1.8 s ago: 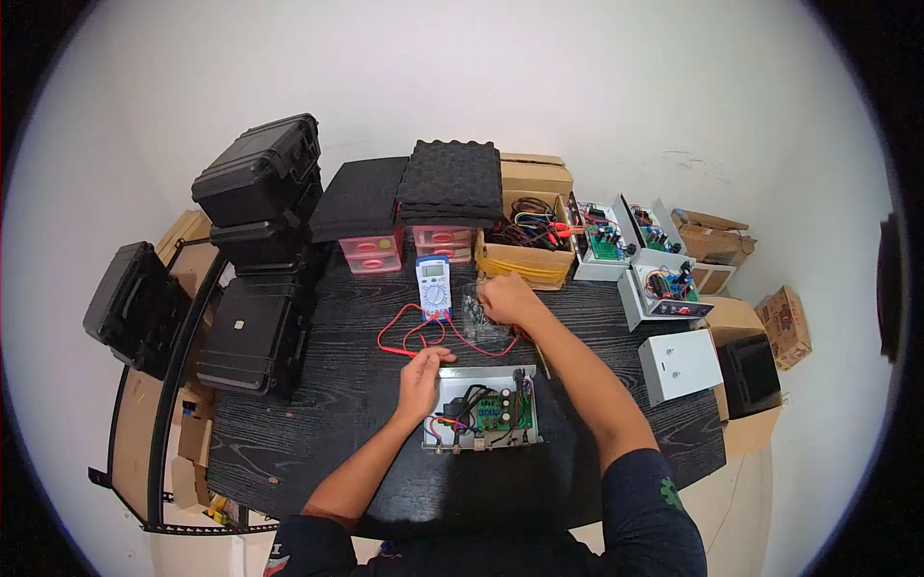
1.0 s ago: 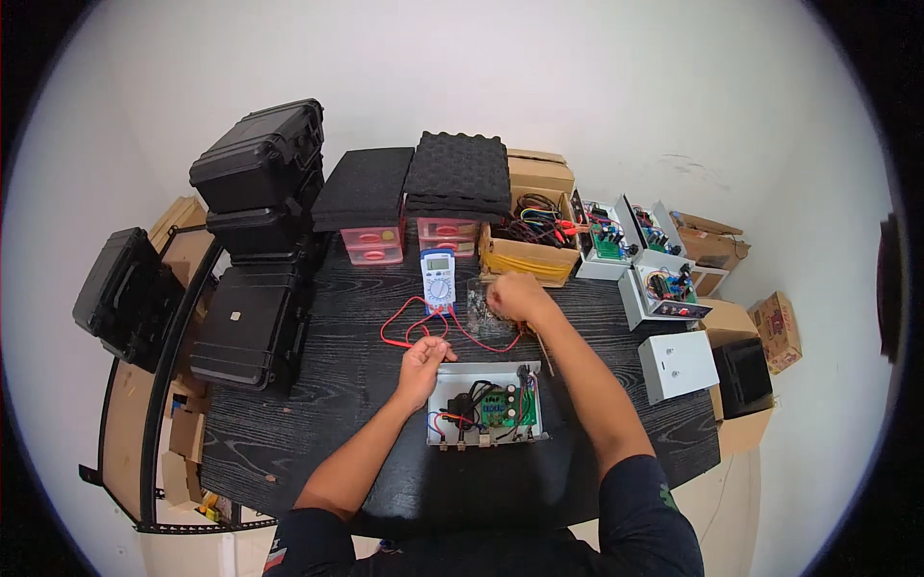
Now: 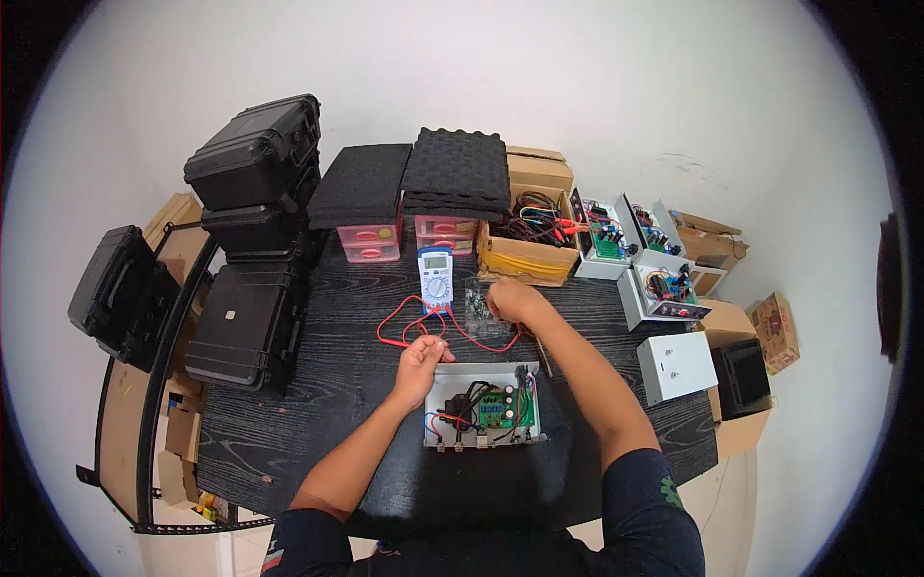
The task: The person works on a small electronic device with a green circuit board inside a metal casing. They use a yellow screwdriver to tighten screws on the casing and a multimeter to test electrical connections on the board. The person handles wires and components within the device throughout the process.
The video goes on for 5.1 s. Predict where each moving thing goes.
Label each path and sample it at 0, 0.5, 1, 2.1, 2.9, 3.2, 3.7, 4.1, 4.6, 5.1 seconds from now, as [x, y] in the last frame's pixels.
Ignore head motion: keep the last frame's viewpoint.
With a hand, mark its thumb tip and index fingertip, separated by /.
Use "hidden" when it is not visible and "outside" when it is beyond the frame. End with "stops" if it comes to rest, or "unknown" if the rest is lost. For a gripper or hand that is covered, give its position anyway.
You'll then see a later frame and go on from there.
left hand: [440, 343]/[445, 345] [440, 342]/[446, 345] [440, 342]/[446, 345] [469, 367]/[472, 359] [473, 378]/[472, 368] [464, 381]/[467, 369] [459, 394]/[461, 383] [457, 394]/[459, 387] [440, 389]/[449, 378] [454, 386]/[453, 379]
right hand: [502, 310]/[498, 311] [493, 307]/[492, 308] [492, 310]/[492, 307] [482, 361]/[478, 355] [483, 367]/[472, 364] [484, 372]/[476, 366] [534, 379]/[528, 378] [529, 382]/[524, 382] [525, 387]/[520, 386] [523, 389]/[518, 387]

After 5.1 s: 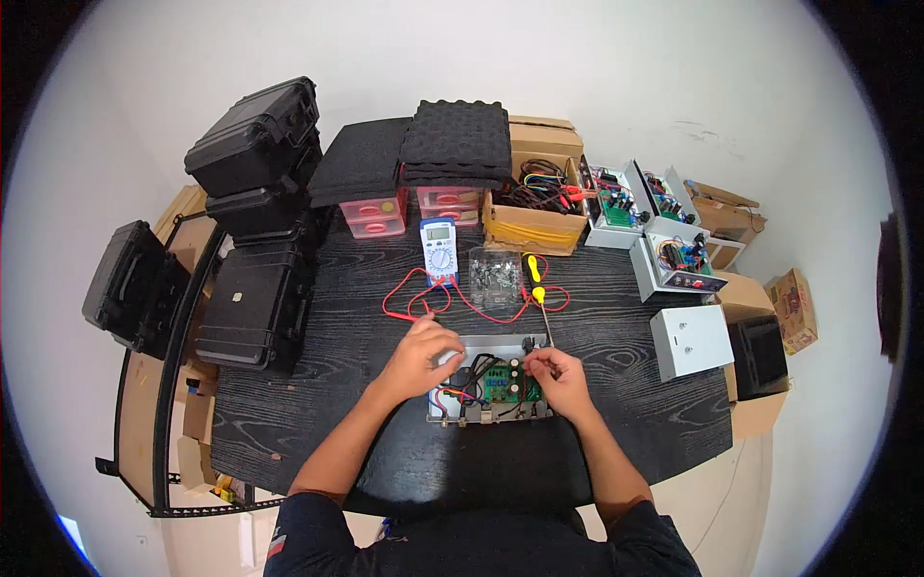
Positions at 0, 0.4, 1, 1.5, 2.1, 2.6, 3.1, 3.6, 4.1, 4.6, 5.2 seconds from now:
left hand: [459, 360]/[458, 353] [458, 357]/[459, 348] [460, 371]/[464, 366] [457, 370]/[461, 368] [459, 370]/[460, 369] [453, 398]/[467, 368] [454, 402]/[463, 370] [455, 397]/[464, 366] [456, 401]/[467, 372] stops

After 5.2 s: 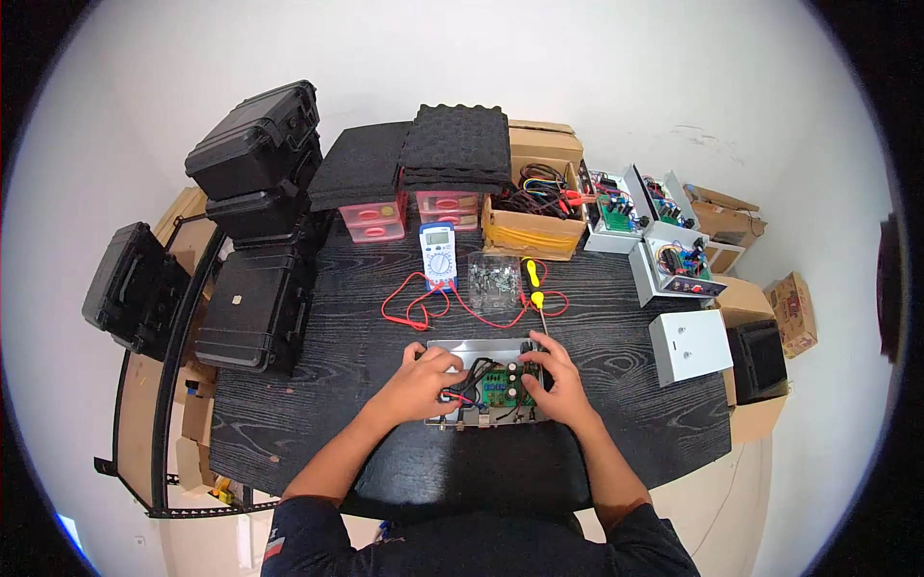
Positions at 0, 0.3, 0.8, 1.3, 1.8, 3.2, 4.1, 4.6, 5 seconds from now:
metal casing with green circuit board: [485, 382] [485, 384] [479, 390] [480, 402] [466, 378] [483, 336] [475, 340] stops
left hand: [453, 405]/[464, 378] [449, 393]/[463, 355] [422, 422]/[435, 387] [452, 456]/[470, 440] [498, 424]/[500, 412] [496, 408]/[488, 382] [478, 388]/[469, 349] [476, 379]/[497, 357] [477, 379]/[498, 358]
right hand: [523, 380]/[524, 359] [523, 422]/[522, 363] [539, 387]/[548, 355] [488, 373]/[487, 335] [439, 354]/[430, 321] [523, 372]/[516, 354] [506, 364]/[504, 356] [506, 360]/[503, 353] [515, 271]/[507, 265]

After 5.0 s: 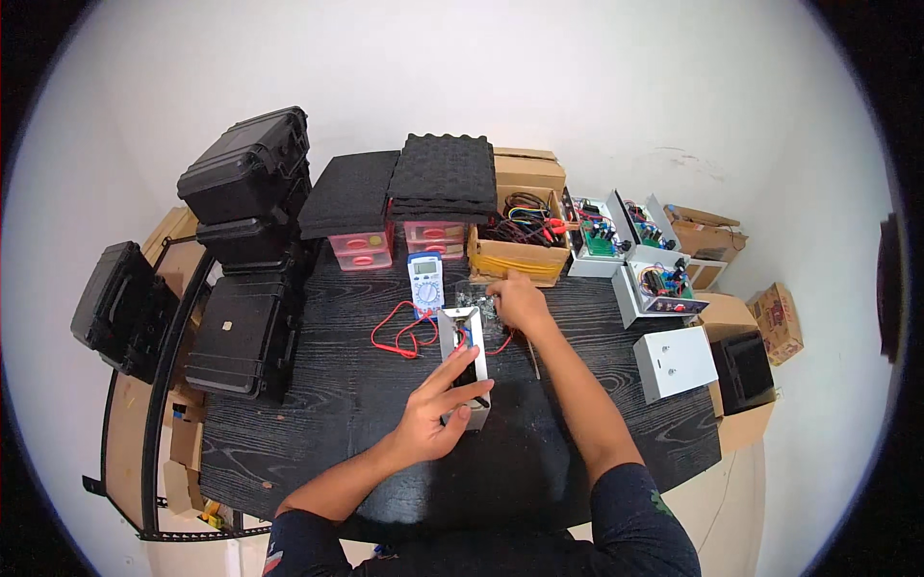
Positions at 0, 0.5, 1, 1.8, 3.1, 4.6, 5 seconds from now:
right hand: [500, 298]/[493, 292] [501, 292]/[503, 289] [497, 291]/[498, 288] [487, 382]/[497, 367] [488, 390]/[497, 369] [495, 400]/[487, 380] [490, 392]/[488, 379]

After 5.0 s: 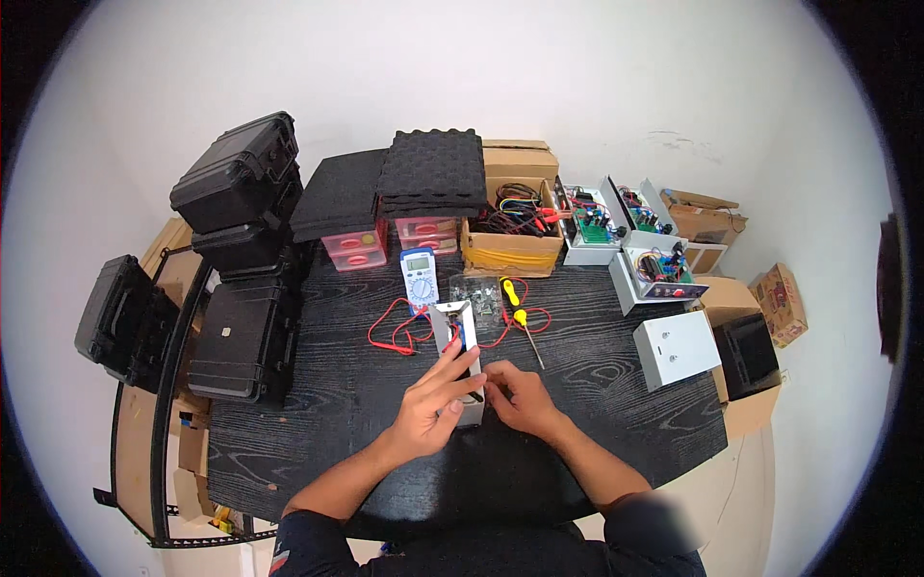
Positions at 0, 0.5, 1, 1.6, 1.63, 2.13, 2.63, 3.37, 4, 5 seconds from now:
metal casing with green circuit board: [458, 361] [468, 359] [495, 359] [463, 396] [463, 396] [453, 394] stops
small screw: hidden hidden hidden hidden hidden hidden hidden [450, 327] [461, 342] [465, 345]
left hand: [459, 398]/[480, 376] [478, 405]/[492, 372] [483, 421]/[457, 313] [461, 439]/[482, 349] [460, 439]/[482, 350] [457, 438]/[478, 354] [472, 392]/[461, 330] [436, 329]/[447, 326] [451, 343]/[461, 343] [454, 345]/[463, 347]
right hand: [488, 386]/[486, 373] [491, 375]/[490, 372] [521, 353]/[527, 324] [509, 296]/[507, 290] [502, 296]/[501, 291] [490, 295]/[489, 296] [477, 296]/[480, 291] [477, 294]/[478, 293] [488, 296]/[489, 295] [485, 306]/[485, 308]

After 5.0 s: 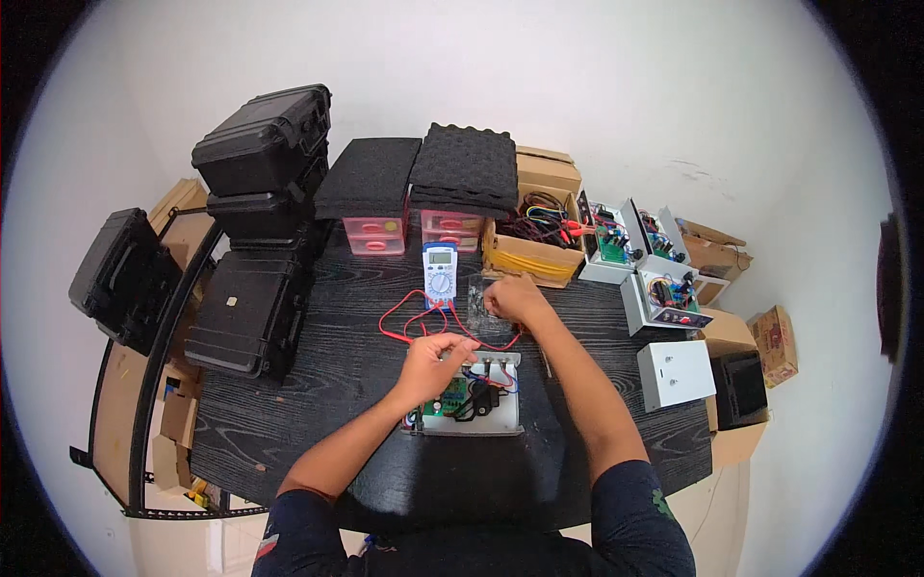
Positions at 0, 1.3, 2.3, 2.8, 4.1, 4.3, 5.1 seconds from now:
left hand: [468, 344]/[475, 347] [473, 355]/[473, 351] [475, 362]/[474, 351] [469, 364]/[468, 356] [466, 390]/[472, 382] [465, 389]/[469, 378] [486, 422]/[474, 390]
right hand: [497, 309]/[497, 310] [485, 351]/[481, 344] [482, 356]/[478, 349] [492, 376]/[494, 362] unknown

